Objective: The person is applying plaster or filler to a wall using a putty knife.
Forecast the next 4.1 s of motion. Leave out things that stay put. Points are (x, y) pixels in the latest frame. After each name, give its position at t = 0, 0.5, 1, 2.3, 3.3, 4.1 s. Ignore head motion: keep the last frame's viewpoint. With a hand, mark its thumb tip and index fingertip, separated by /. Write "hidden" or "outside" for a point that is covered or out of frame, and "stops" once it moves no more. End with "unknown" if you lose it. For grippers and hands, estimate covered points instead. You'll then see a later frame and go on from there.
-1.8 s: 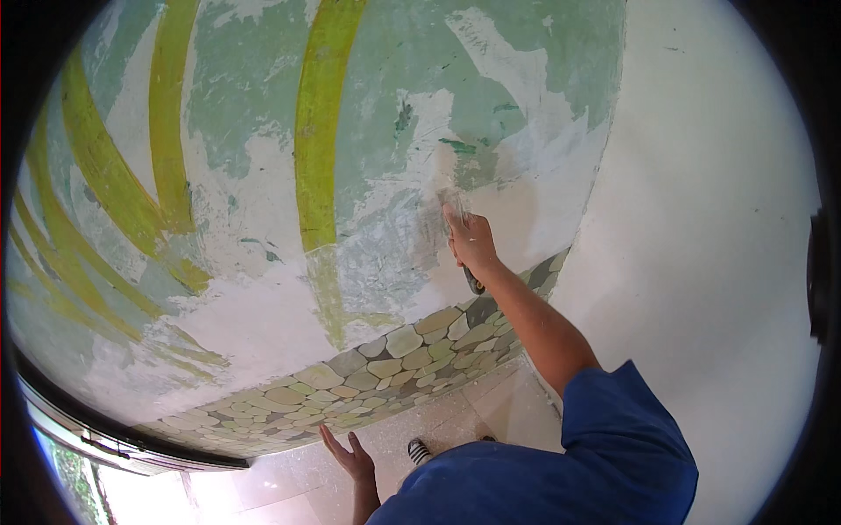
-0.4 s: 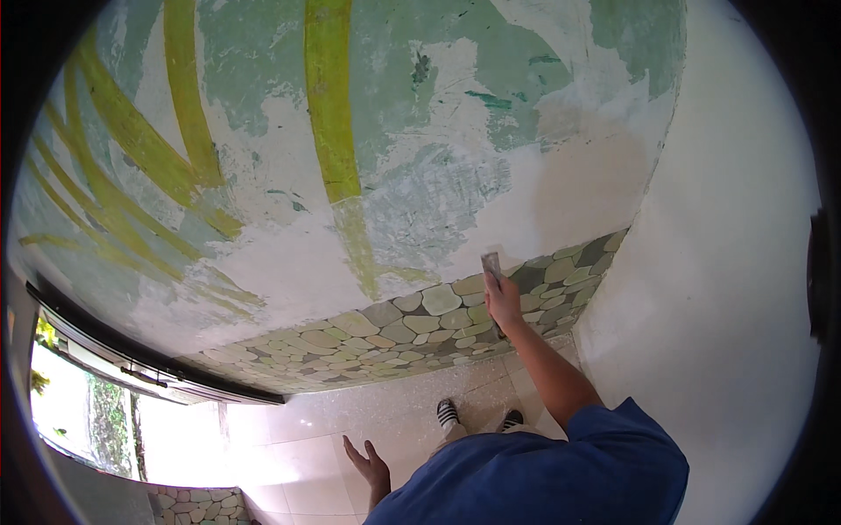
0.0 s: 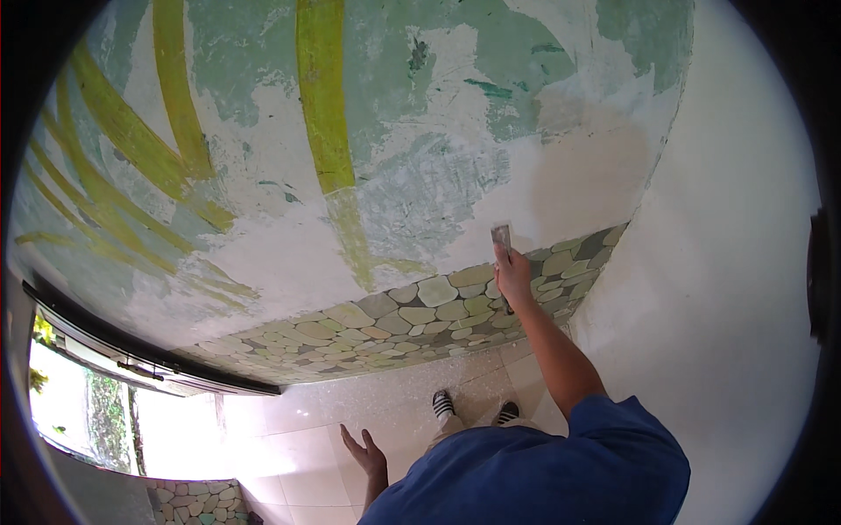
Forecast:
metal putty knife with dark handle: (503, 256) (504, 257) (505, 266) (504, 247) (520, 257) (505, 196)
right hand: (498, 248)/(500, 268) (496, 245)/(498, 267) (496, 251)/(499, 272) (491, 237)/(496, 259) (511, 237)/(512, 261) (500, 177)/(505, 204)

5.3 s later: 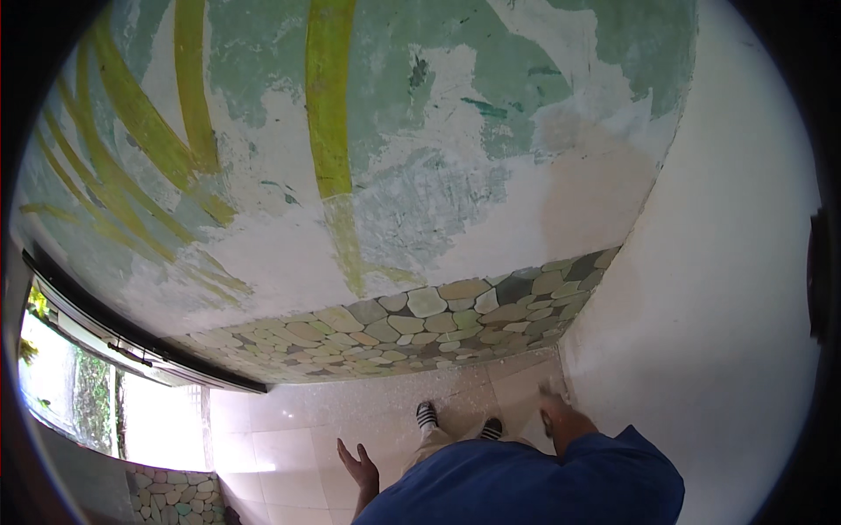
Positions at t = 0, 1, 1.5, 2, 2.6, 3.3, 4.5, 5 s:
metal putty knife with dark handle: (547, 406) (503, 373) (470, 291) (477, 286) (484, 290) (481, 271) (500, 301) (497, 298)
left hand: (364, 442)/(343, 434) (340, 430)/(324, 424) (333, 455)/(316, 454) (331, 434)/(318, 436) (332, 444)/(319, 447) unknown
right hand: (545, 394)/(549, 396) (500, 360)/(497, 374) (467, 284)/(466, 305) (474, 280)/(473, 300) (479, 280)/(476, 302) (476, 264)/(476, 285) (491, 290)/(496, 303) (489, 282)/(493, 298)

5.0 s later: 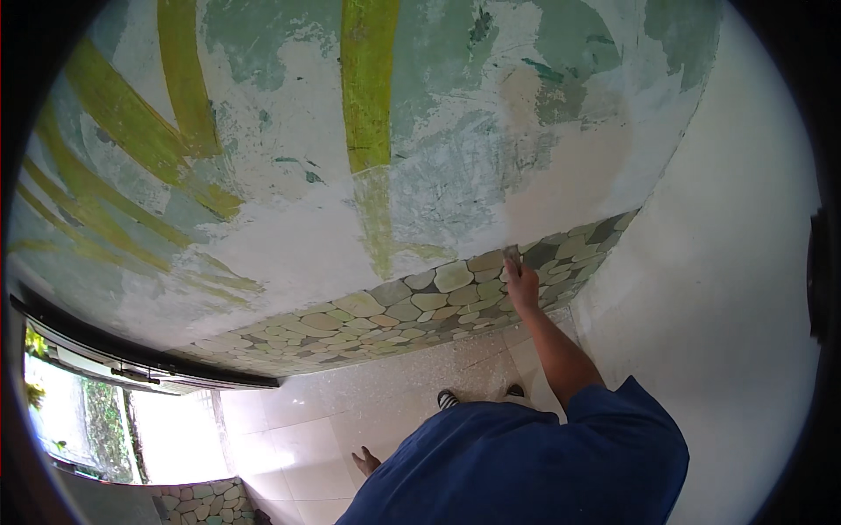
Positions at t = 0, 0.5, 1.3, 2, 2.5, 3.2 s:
metal putty knife with dark handle: (515, 269) (524, 259) (522, 252) (519, 248) (515, 238) (514, 239)
right hand: (506, 253)/(510, 269) (514, 241)/(519, 260) (513, 240)/(517, 258) (509, 231)/(514, 249) stops

